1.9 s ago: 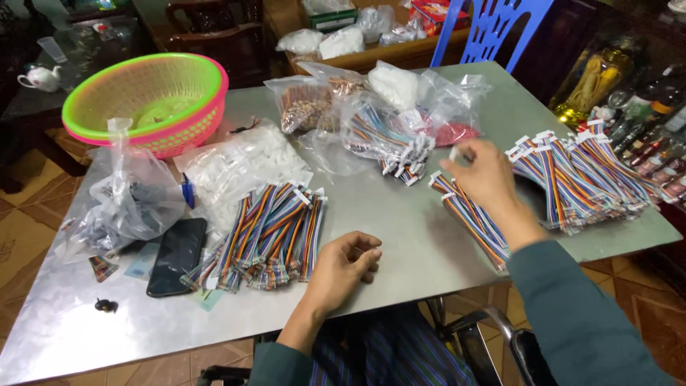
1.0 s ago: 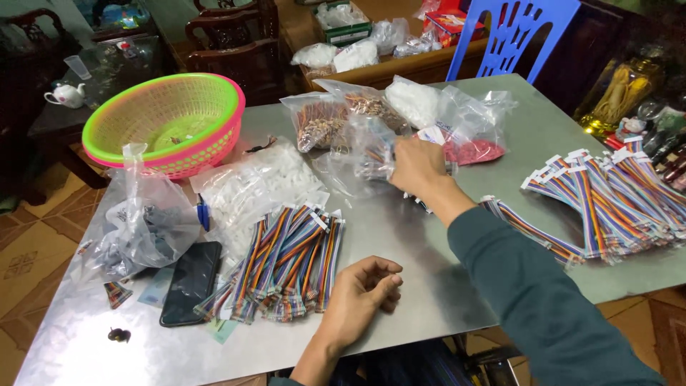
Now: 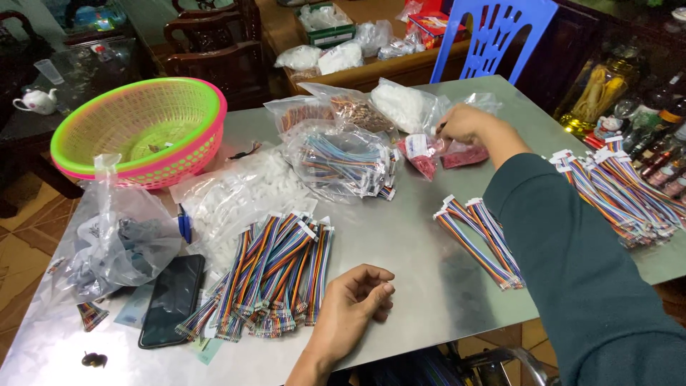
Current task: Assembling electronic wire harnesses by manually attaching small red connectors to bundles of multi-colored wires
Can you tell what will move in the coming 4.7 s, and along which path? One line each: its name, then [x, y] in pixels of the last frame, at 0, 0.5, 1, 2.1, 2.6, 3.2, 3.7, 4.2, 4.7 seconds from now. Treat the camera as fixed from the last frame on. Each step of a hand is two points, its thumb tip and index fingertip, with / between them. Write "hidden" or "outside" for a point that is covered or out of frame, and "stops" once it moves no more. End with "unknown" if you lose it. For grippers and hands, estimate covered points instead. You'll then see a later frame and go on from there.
small white connector tool with black wires: hidden hidden hidden [440, 115] [450, 112] [401, 236] [405, 246] [385, 238] [435, 241]
pinch of small red connectors: hidden hidden hidden hidden hidden [386, 242] [387, 251] [380, 262] [392, 266]
left hand: [391, 287]/[392, 283] [392, 285]/[392, 281] [391, 284]/[393, 281] [391, 283]/[391, 279] [389, 282]/[391, 279] [368, 282]/[354, 254] [358, 301]/[353, 279] [374, 246]/[358, 236] [334, 268]/[340, 242]
right hand: [444, 138]/[436, 139] [436, 148]/[420, 146] [416, 150]/[428, 152] [447, 122]/[440, 118] [449, 117]/[440, 121] [405, 244]/[396, 235] [408, 252]/[395, 239] [386, 246]/[373, 235] [421, 251]/[412, 242]

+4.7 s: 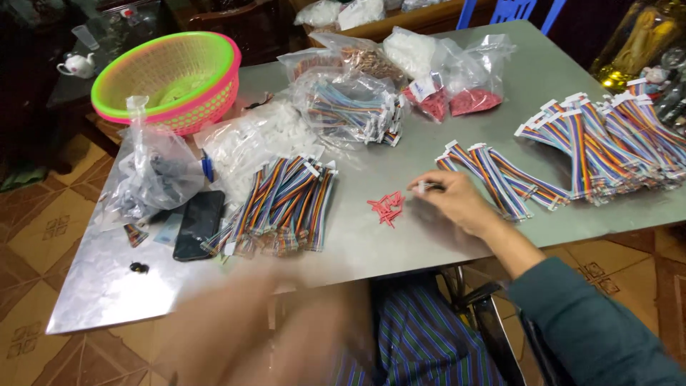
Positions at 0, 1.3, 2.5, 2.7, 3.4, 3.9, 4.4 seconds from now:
small white connector tool with black wires: [428, 187] [415, 197] [413, 232] [410, 237] [403, 245] [409, 227] [417, 238]
rainbow ribbon cable: hidden [308, 132] [419, 208] [435, 216] [423, 221] [428, 215] [397, 189]
left hand: [321, 196]/[325, 173] [299, 142]/[302, 139] [371, 226]/[371, 214] [375, 227]/[374, 213] [385, 228]/[389, 218] [385, 224]/[386, 215] [353, 212]/[355, 203]
right hand: [414, 196]/[406, 188] [416, 200]/[405, 190] [389, 231]/[385, 212] [390, 231]/[384, 211] [393, 238]/[381, 220] [405, 224]/[408, 235] [411, 254]/[410, 250]

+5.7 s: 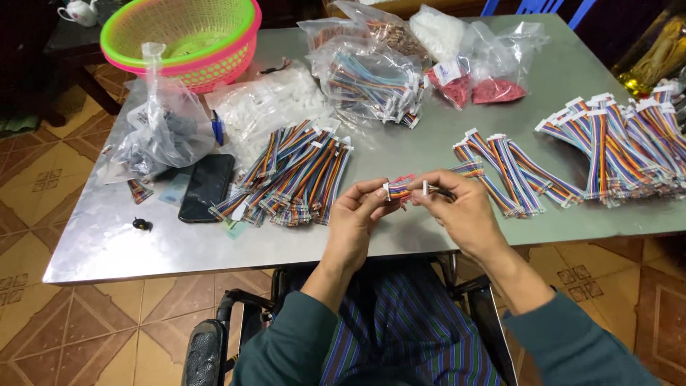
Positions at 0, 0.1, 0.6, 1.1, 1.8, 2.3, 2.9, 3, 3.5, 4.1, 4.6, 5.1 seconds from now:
small white connector tool with black wires: [432, 189] [429, 192] [428, 193] [409, 208] [397, 213] [402, 197] [401, 195] [411, 190] [461, 167] [421, 189] [435, 184] [425, 198]
rainbow ribbon cable: [433, 179] [435, 182] [435, 181] [440, 188] [428, 192] [433, 187] [429, 182] [428, 180] [457, 171] [479, 171] stops
rainbow ribbon cable: hidden hidden hidden hidden hidden hidden hidden hidden hidden [304, 128] [299, 99] [444, 173]
left hand: [385, 190]/[386, 180] [386, 190]/[388, 180] [388, 189]/[388, 179] [390, 191]/[389, 182] [389, 191]/[391, 186] [395, 192]/[394, 184] [393, 192]/[392, 184] [392, 192]/[392, 185] [345, 162]/[337, 146] [292, 115]/[303, 106] [262, 76]/[275, 59] [382, 185]/[382, 174]
right hand: [409, 193]/[410, 181] [404, 194]/[404, 181] [412, 193]/[409, 169] [400, 200]/[393, 183] [394, 203]/[384, 182] [405, 195]/[415, 209] [400, 194]/[411, 207] [395, 195]/[408, 207] [455, 178]/[458, 168] [421, 196]/[416, 190] [444, 188]/[430, 177] [412, 195]/[400, 184]

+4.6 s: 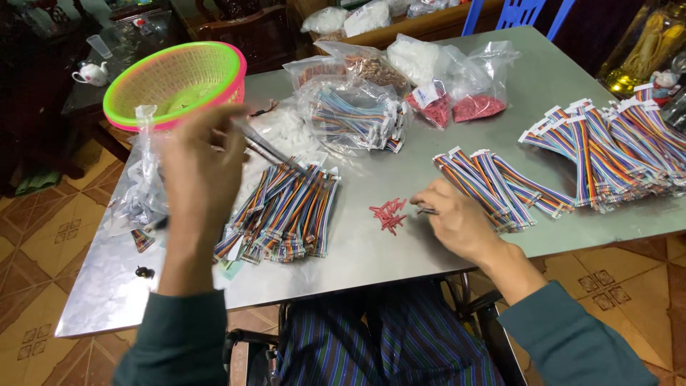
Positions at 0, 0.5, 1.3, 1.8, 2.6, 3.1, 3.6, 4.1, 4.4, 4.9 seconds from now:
small white connector tool with black wires: [423, 208] [406, 228] [389, 237] [390, 223] [391, 223] [438, 192] [403, 216] [420, 200] [422, 212] [409, 221]
rainbow ribbon cable: [270, 150] [421, 201] [412, 216] [415, 214] [418, 211] [456, 194] stops
rainbow ribbon cable: hidden hidden hidden hidden hidden hidden [272, 169] [289, 160] [380, 205] [420, 199]
left hand: [239, 131]/[249, 115] [369, 216]/[368, 204] [379, 219]/[382, 211] [380, 221]/[381, 213] [381, 222]/[382, 213] [300, 177]/[296, 163] [273, 143]/[282, 129] [246, 134]/[254, 121] [350, 208]/[347, 193] [372, 220]/[372, 210]
right hand: [432, 211]/[417, 202] [394, 225]/[380, 216] [386, 232]/[371, 214] [392, 224]/[399, 235] [389, 227]/[393, 222] [433, 201]/[432, 187] [403, 214]/[403, 213] [425, 207]/[409, 190] [425, 214]/[404, 200] [387, 221]/[383, 213]

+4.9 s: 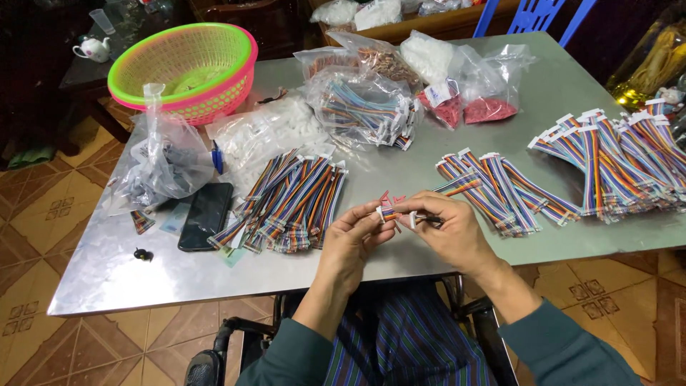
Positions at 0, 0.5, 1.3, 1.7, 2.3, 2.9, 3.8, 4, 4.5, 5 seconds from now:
small white connector tool with black wires: [420, 219] [404, 229] [407, 214] [399, 216] [422, 199] [444, 183] [421, 195] [445, 186] [414, 219] [396, 226]
rainbow ribbon cable: [431, 197] [431, 202] [434, 203] [430, 206] [428, 208] [467, 190] [472, 195] stops
rainbow ribbon cable: hidden hidden hidden hidden hidden [320, 166] [280, 128] [345, 171] [428, 202] [430, 206]
left hand: [380, 216]/[379, 206] [383, 214]/[382, 203] [385, 214]/[384, 205] [392, 216]/[391, 207] [387, 216]/[387, 208] [323, 162]/[318, 149] [246, 118]/[275, 105] [298, 150]/[304, 134] [380, 211]/[380, 202] [381, 210]/[381, 201]
right hand: [398, 218]/[395, 209] [398, 219]/[392, 204] [393, 226]/[392, 210] [396, 219]/[406, 230] [393, 221]/[403, 231] [441, 192]/[438, 173] [437, 202]/[417, 175] [445, 193]/[431, 177] [398, 215]/[389, 203] [391, 220]/[381, 203]

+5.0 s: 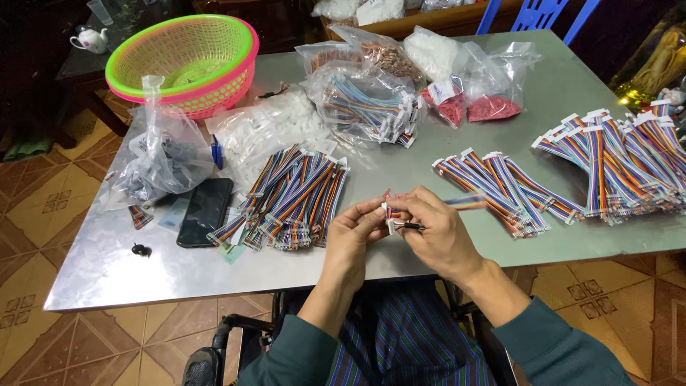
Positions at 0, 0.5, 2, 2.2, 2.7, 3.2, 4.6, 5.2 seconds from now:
small white connector tool with black wires: [400, 225] [406, 210] [455, 179] [424, 195] [411, 201] [447, 189] [405, 209] [398, 214]
rainbow ribbon cable: [435, 206] [431, 206] [464, 186] [474, 192] stops
rainbow ribbon cable: hidden hidden hidden [322, 165] [345, 110] [400, 175] [436, 205] [434, 208]
left hand: [385, 209]/[384, 200] [386, 209]/[385, 200] [332, 172]/[321, 155] [331, 168]/[326, 154] [319, 117]/[323, 108] [368, 199]/[362, 185] [387, 208]/[386, 201] [388, 211]/[389, 205]
right hand: [395, 219]/[385, 202] [400, 213]/[405, 222] [450, 188]/[455, 169] [419, 202]/[418, 190] [417, 199]/[413, 196] [446, 194]/[429, 185] [401, 213]/[405, 223] [399, 214]/[404, 226]

